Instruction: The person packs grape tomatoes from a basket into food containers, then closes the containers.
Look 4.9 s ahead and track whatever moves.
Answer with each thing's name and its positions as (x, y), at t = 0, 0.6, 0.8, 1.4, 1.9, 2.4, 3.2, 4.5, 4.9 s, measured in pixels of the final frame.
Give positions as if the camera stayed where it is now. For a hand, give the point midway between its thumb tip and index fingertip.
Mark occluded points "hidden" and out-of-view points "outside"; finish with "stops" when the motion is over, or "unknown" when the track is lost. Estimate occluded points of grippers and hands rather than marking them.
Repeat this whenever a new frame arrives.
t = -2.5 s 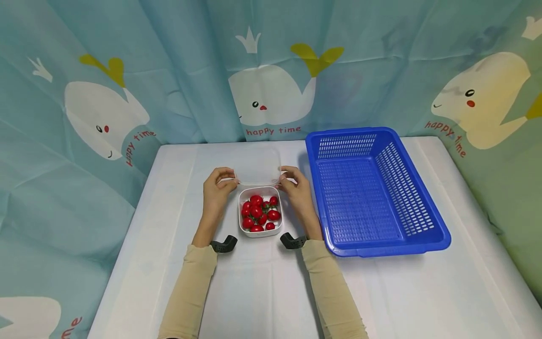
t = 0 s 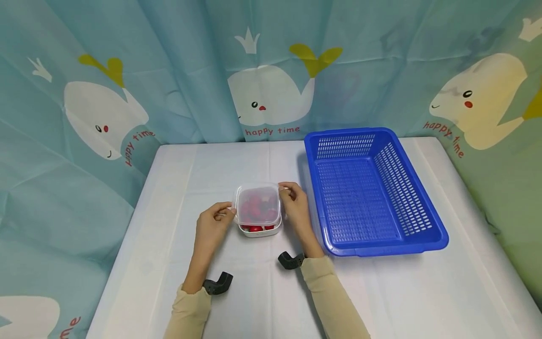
left hand: (233, 207) (239, 190) (243, 189) (246, 189) (243, 186) (242, 192) (243, 193) (246, 193) (247, 191)
right hand: (279, 187) (282, 206) (281, 213) (278, 222) (276, 201) (272, 190) (272, 191) (266, 190) (266, 191)

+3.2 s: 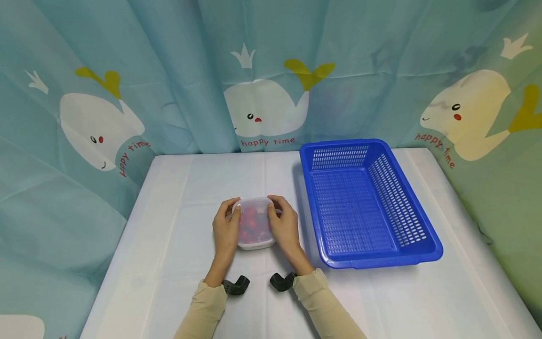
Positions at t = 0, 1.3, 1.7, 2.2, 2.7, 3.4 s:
left hand: (238, 203) (242, 202) (242, 201) (236, 203) (235, 223) (242, 227)
right hand: (267, 201) (262, 200) (262, 201) (270, 203) (274, 217) (269, 224)

